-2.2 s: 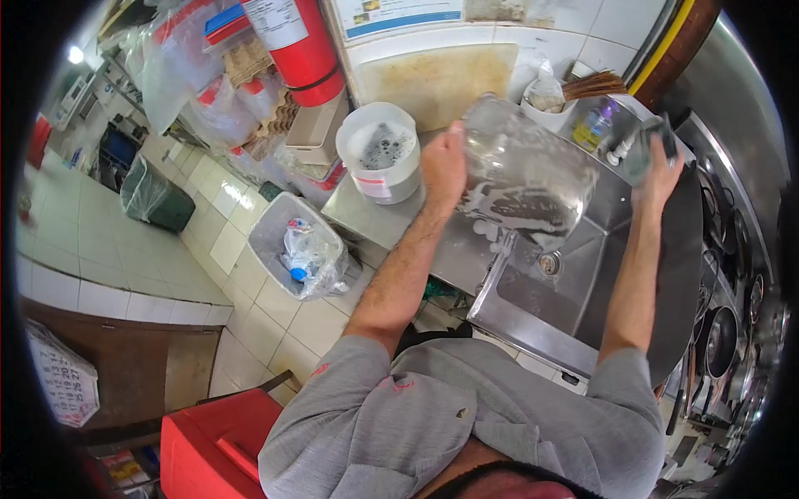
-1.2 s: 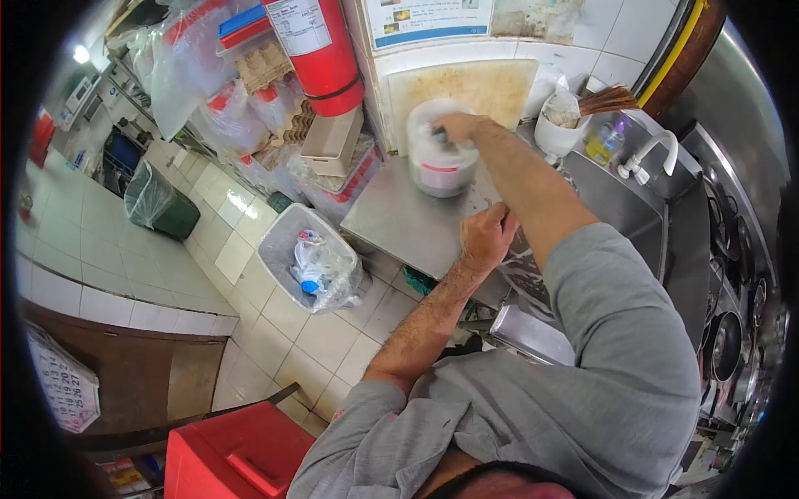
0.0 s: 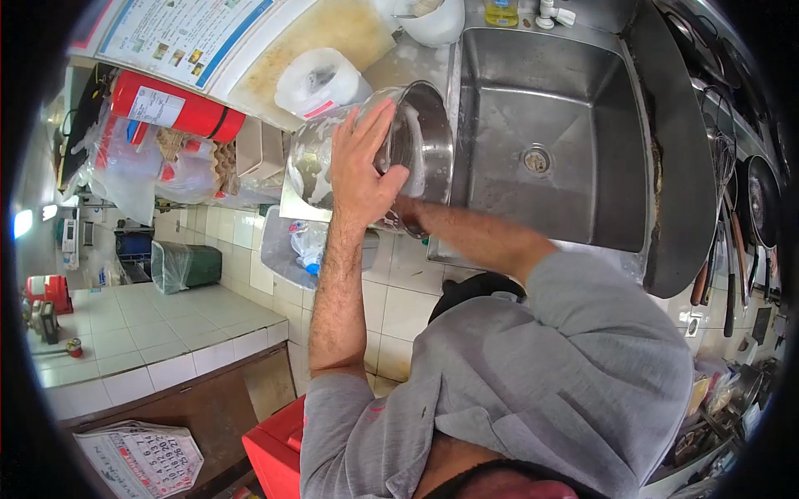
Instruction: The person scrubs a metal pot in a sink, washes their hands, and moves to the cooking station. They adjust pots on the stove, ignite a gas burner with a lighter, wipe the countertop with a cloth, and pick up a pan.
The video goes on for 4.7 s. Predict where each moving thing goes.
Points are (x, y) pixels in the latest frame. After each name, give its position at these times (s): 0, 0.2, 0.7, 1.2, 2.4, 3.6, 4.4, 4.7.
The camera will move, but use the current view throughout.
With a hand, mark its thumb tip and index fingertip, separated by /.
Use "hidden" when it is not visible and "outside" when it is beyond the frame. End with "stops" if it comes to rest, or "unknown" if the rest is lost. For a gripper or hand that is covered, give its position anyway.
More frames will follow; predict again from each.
large steel pot: (375, 156) (370, 175) (390, 182) (425, 161) (411, 156) (411, 153) (400, 143) (401, 157)
blue-green scouring sponge: hidden hidden (378, 242) (377, 213) hidden hidden (397, 180) (414, 175)
left hand: (395, 164)/(395, 105) (389, 172)/(395, 114) (378, 189)/(395, 139) (399, 159)/(421, 114) (390, 169)/(402, 122) (393, 159)/(412, 118) (395, 192)/(371, 172) (405, 135)/(418, 110)
right hand: (356, 184)/(342, 168) (378, 230)/(362, 213) (360, 212)/(348, 193) (379, 219)/(368, 198) (347, 205)/(343, 179) (417, 193)/(392, 162) (399, 195)/(384, 167) (406, 192)/(378, 160)

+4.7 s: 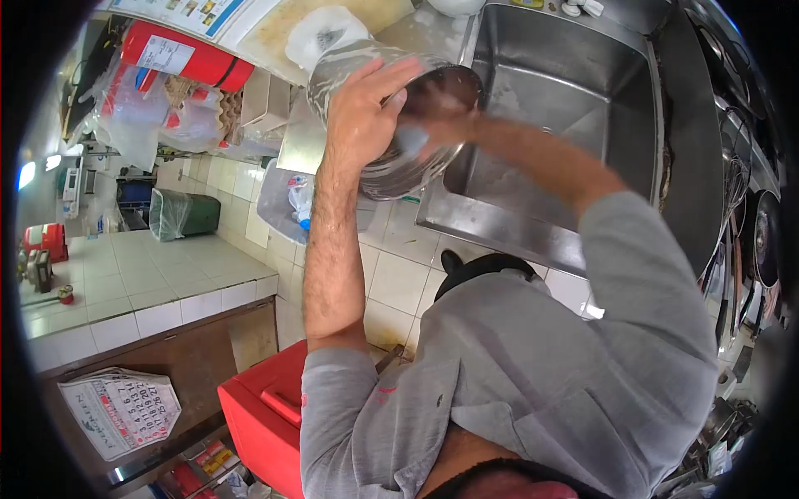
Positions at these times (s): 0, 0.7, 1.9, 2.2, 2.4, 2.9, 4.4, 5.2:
large steel pot: (393, 112) (402, 107) (405, 103) (395, 106) (406, 97) hidden (397, 109) (399, 107)
blue-green scouring sponge: (412, 137) (390, 155) (403, 138) (407, 134) (398, 138) (376, 147) (380, 161) (377, 159)
right hand: (402, 153)/(378, 117) (390, 163)/(375, 134) (353, 160)/(353, 128) (414, 145)/(393, 124) (347, 151)/(352, 122) (366, 158)/(361, 124) (377, 167)/(367, 134) (379, 165)/(369, 136)

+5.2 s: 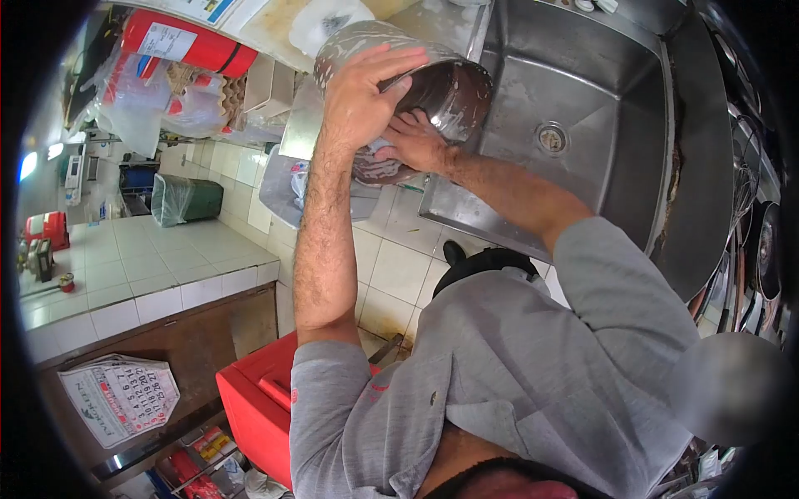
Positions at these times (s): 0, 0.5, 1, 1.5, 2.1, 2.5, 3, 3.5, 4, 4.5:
large steel pot: (404, 96) (409, 96) (406, 93) (413, 93) (408, 96) (405, 93) (396, 95) (388, 98) (412, 106) (407, 99)
blue-green scouring sponge: (381, 148) (377, 148) (372, 148) (365, 147) (387, 126) (383, 136) (389, 147) (402, 137) (386, 130) (379, 159)
right hand: (382, 154)/(373, 124) (364, 156)/(358, 126) (369, 159)/(366, 124) (351, 155)/(356, 119) (370, 134)/(369, 106) (376, 143)/(365, 112) (395, 159)/(372, 129) (419, 158)/(388, 132) (380, 145)/(372, 122) (371, 188)/(364, 136)

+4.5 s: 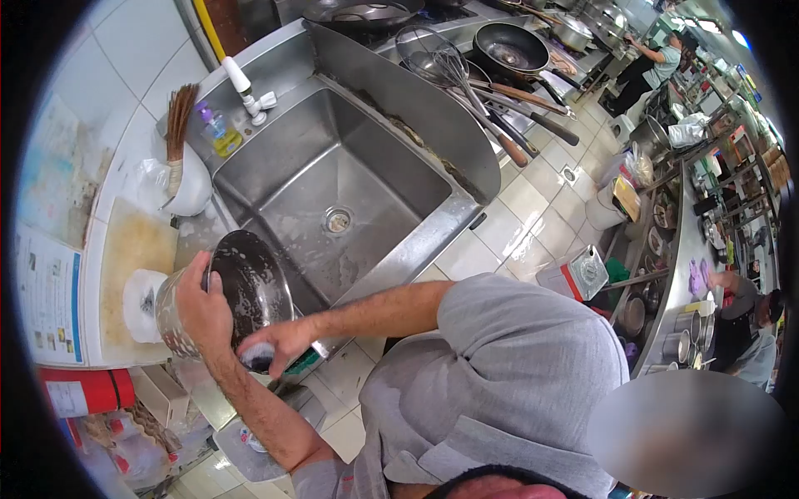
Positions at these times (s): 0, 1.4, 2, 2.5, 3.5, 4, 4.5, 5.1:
large steel pot: (227, 302) (218, 317) (220, 317) (222, 317) (224, 316) (224, 317) (221, 330) (224, 328)
blue-green scouring sponge: (258, 356) hidden hidden (265, 364) (254, 360) (259, 355) (257, 337) (255, 316)
left hand: (211, 274)/(202, 253) (211, 314)/(198, 293) unknown
right hand: (275, 376)/(236, 352) (236, 389)/(214, 368) (253, 365)/(229, 356) (272, 371)/(253, 366) (250, 375)/(228, 364) (263, 358)/(237, 355) (255, 372)/(230, 364) (263, 313)/(240, 317)

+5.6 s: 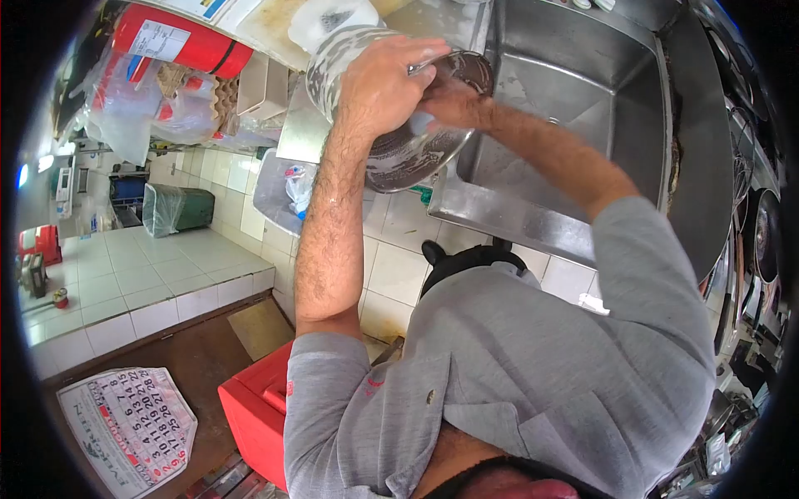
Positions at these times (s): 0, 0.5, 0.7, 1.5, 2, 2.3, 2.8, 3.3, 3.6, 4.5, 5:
large steel pot: (399, 105) (399, 89) (414, 96) (378, 90) (373, 88) (375, 103) (391, 108) (394, 113) (398, 108) (391, 79) (428, 2)
blue-green scouring sponge: (422, 121) hidden hidden hidden hidden hidden hidden hidden hidden (437, 149) hidden
left hand: (429, 65)/(442, 47) (397, 116)/(364, 77) (389, 176)/(352, 151) (422, 80)/(409, 53) (393, 95)/(376, 81) (396, 97)/(398, 73) (410, 74)/(414, 50) (405, 84)/(408, 60) (417, 76)/(423, 48) (308, 73)/(294, 55) (391, 4)/(358, 4)
right hand: (427, 127)/(404, 104) (424, 132)/(407, 118) (401, 137)/(393, 129) (416, 208)/(404, 197) (407, 191)/(390, 177) (411, 128)/(397, 118) (408, 153)/(388, 135) (380, 185)/(366, 158) (355, 115)/(347, 97) (438, 140)/(423, 99) (467, 3)/outside

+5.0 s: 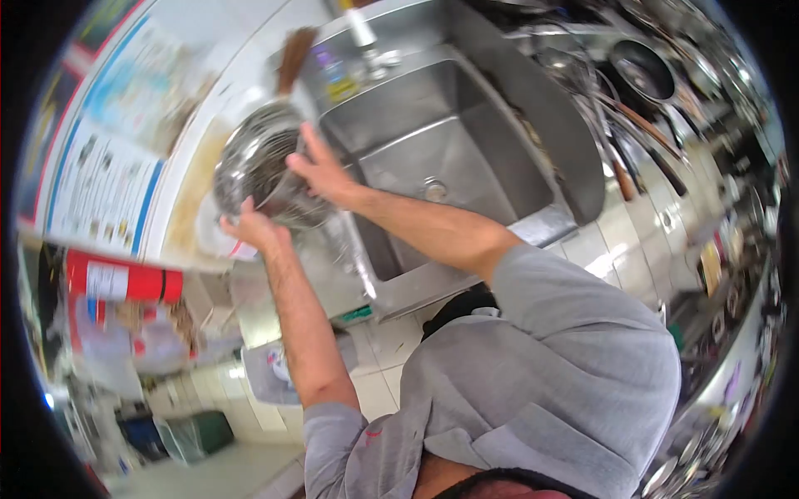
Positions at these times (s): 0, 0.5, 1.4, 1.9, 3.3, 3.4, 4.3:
left hand: (248, 194)/(229, 204) (357, 153)/(351, 157) (388, 55)/(388, 57) (376, 78)/(384, 86) (392, 239)/(382, 230) (359, 266)/(347, 256) (368, 278)/(344, 275)
right hand: (288, 162)/(306, 123) (386, 82)/(389, 79) (385, 65)/(391, 58) (384, 75)/(374, 83) (451, 175)/(451, 177) (451, 180)/(448, 181) (426, 198)/(427, 189)

